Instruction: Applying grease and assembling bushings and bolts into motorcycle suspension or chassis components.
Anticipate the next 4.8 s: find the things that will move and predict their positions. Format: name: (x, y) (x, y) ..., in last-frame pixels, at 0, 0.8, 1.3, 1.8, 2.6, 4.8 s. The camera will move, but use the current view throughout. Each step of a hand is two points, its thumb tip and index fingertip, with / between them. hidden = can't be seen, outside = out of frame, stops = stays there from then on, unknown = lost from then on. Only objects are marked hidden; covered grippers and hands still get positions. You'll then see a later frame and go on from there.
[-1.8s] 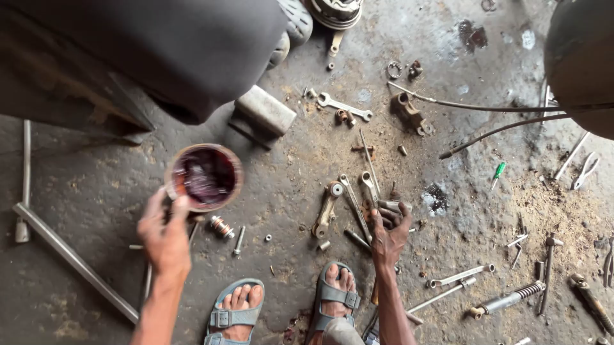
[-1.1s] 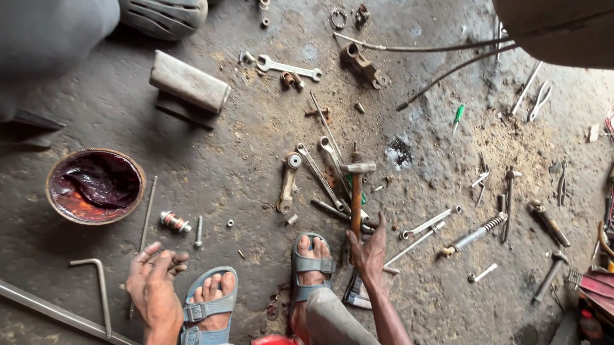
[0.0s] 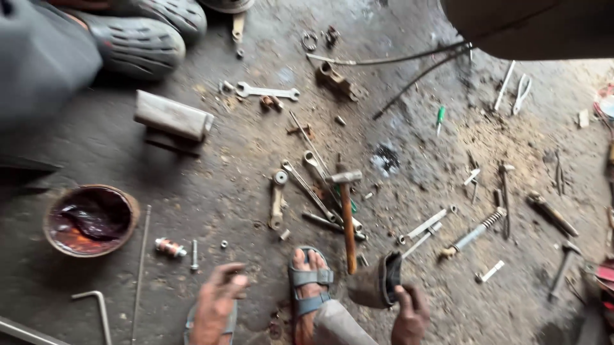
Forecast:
dirty gray rag: (376, 282) (254, 287) (253, 286) (282, 300) (299, 282) (362, 248)
tan suspension arm with ring end: (338, 81) (338, 81) (338, 81) (338, 81) (338, 81) (321, 117)
left hand: (240, 279)/(242, 266) (250, 274)/(256, 267) (245, 270)/(247, 265) (264, 278)/(287, 292) (300, 265)/(298, 295) unknown
right hand: (398, 290)/(398, 290) (264, 335)/(255, 307) (272, 323)/(254, 313) (272, 319)/(273, 282) (301, 288)/(300, 264) (329, 111)/(316, 113)

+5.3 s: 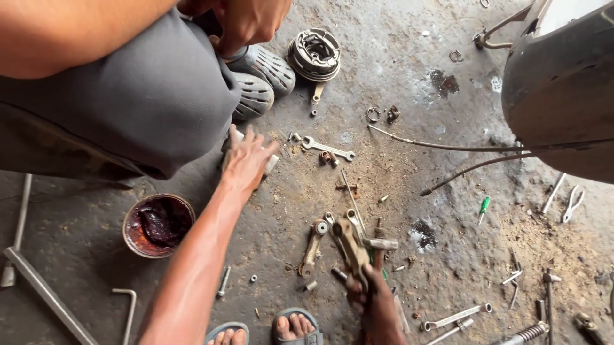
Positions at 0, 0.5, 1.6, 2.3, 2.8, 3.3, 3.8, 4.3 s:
steel rail anvil block: (251, 153) (266, 230) (266, 232) (262, 237) stops
tan suspension arm with ring end: (352, 252) (346, 265) (292, 266) (288, 332) (315, 338) (310, 336) (293, 342) outside
left hand: (253, 151)/(277, 137) (279, 245)/(279, 210) (272, 255)/(257, 224) (301, 344)/(304, 307) outside/(310, 320) (273, 328)/(281, 299) (282, 316)/(291, 298) (273, 334)/(288, 319)
right hand: (366, 264)/(346, 266) (352, 300)/(354, 279) (300, 290)/(314, 265) unknown

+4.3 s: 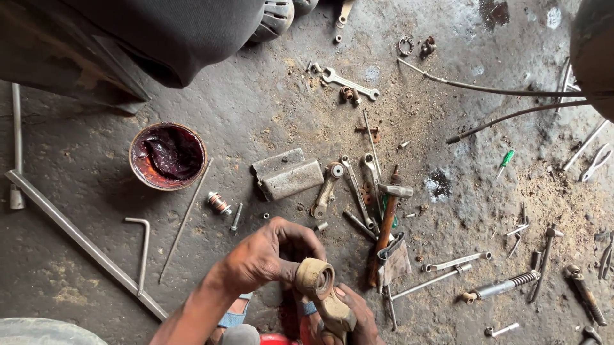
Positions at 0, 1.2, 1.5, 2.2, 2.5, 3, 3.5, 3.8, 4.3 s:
wooden-handled hammer: (387, 226) (387, 226) (402, 218) (408, 222) (393, 231) stops
tan suspension arm with ring end: (326, 298) (272, 280) (285, 273) (281, 256) (282, 254) (287, 255) (288, 253) (284, 249) (284, 249)
long green-handled screwdriver: (375, 158) (375, 158) (375, 158) (387, 257) (355, 270) (343, 268) (342, 263) (345, 262) (345, 251)
left hand: (308, 278)/(321, 264) (284, 261)/(283, 249) (297, 267)/(293, 255) (290, 269)/(276, 248) (295, 262)/(285, 251) (304, 261)/(288, 255) (305, 260)/(290, 253) (300, 252)/(287, 254) (299, 256)/(287, 249)
right hand: (322, 312)/(343, 292) (368, 220)/(380, 205) (388, 206)/(393, 190) (394, 268)/(385, 268) (372, 318)/(364, 285) (363, 326)/(349, 287) (358, 322)/(346, 285) (366, 322)/(346, 282) (379, 303)/(355, 277)

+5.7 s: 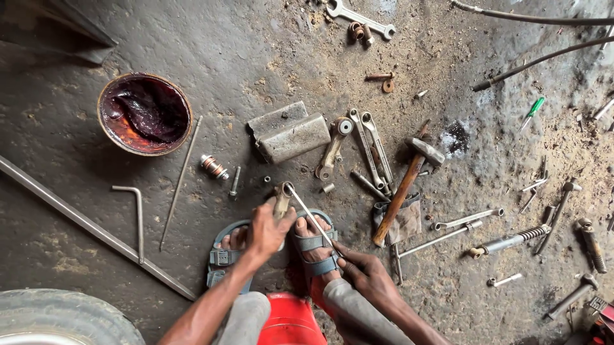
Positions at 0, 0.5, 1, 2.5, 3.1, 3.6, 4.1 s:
tan suspension arm with ring end: (281, 206) (282, 202) (279, 202) (282, 193) (283, 187) (285, 185) (282, 190)
long green-handled screwdriver: (334, 246) (339, 253) (336, 241) (349, 230) (369, 214) (351, 227) (352, 240)
left hand: (294, 210)/(288, 213) (299, 209)/(285, 207) (290, 210)/(283, 201) (290, 211)/(272, 201) (286, 199)/(277, 194) (292, 202)/(274, 193) (290, 206)/(271, 194)
right hand: (339, 262)/(334, 245) (340, 263)/(333, 246) (344, 259)/(337, 249) (373, 246)/(352, 232) (384, 228)/(356, 203) (375, 252)/(353, 224) (359, 246)/(348, 244)

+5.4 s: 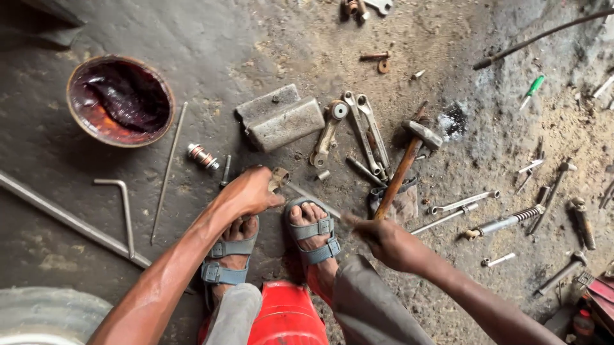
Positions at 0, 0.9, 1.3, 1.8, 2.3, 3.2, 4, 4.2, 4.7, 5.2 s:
tan suspension arm with ring end: (273, 184) (270, 191) (267, 210) (272, 213) (272, 212) (271, 216) (269, 213) (253, 168) (271, 207) (273, 196)
long green-handled screwdriver: (345, 219) (373, 234) (367, 239) (347, 249) (343, 239) (365, 233) (394, 233) (384, 237) (368, 236) (347, 233)
left hand: (282, 202)/(260, 192) (254, 202)/(260, 175) (274, 217)/(276, 210) (276, 222)/(284, 219) (277, 220)/(282, 218) (278, 227)/(271, 211) (269, 214)/(263, 192) (251, 186)/(248, 159) (274, 218)/(263, 198) (279, 202)/(268, 188)
right hand: (360, 237)/(344, 229) (371, 252)/(373, 233) (363, 257)/(369, 235) (359, 267)/(356, 244) (360, 264)/(344, 232) (387, 247)/(357, 226) (393, 246)/(397, 228) (385, 251)/(392, 233) (373, 257)/(377, 232) (365, 263)/(351, 230)

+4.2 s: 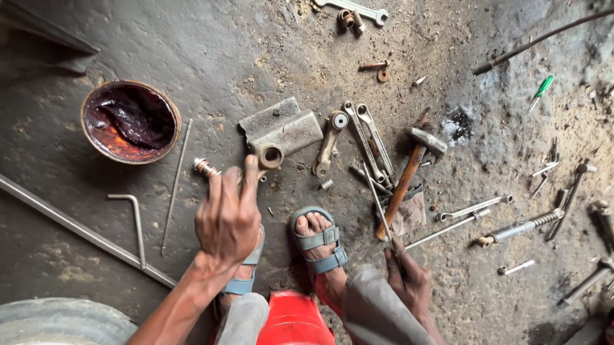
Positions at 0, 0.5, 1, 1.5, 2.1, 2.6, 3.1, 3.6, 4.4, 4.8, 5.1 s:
tan suspension arm with ring end: (256, 170) (277, 208) (279, 198) (283, 191) (278, 188) (266, 185) (265, 195) (264, 195) (270, 194) (287, 196) (286, 195)
long green-handled screwdriver: (390, 238) (374, 237) (352, 234) (364, 229) (356, 240) (259, 286) (346, 237) (349, 229) (331, 233) (326, 241) (323, 246)
left hand: (255, 187)/(251, 161) (279, 219)/(269, 199) (286, 204)/(275, 190) (284, 200)/(278, 189) (277, 198)/(274, 189) (275, 195)/(267, 180) (273, 198)/(271, 193) (268, 198)/(258, 188) (278, 196)/(263, 192) (297, 199)/(290, 201) (296, 199)/(288, 199)
right hand: (390, 252)/(397, 234) (379, 258)/(383, 233) (371, 264)/(357, 231) (393, 255)/(363, 224) (362, 253)/(359, 261) (297, 278)/(278, 268) (360, 256)/(346, 231) (363, 246)/(347, 224) (345, 268)/(331, 227) (334, 263)/(329, 236) (327, 261)/(324, 236)

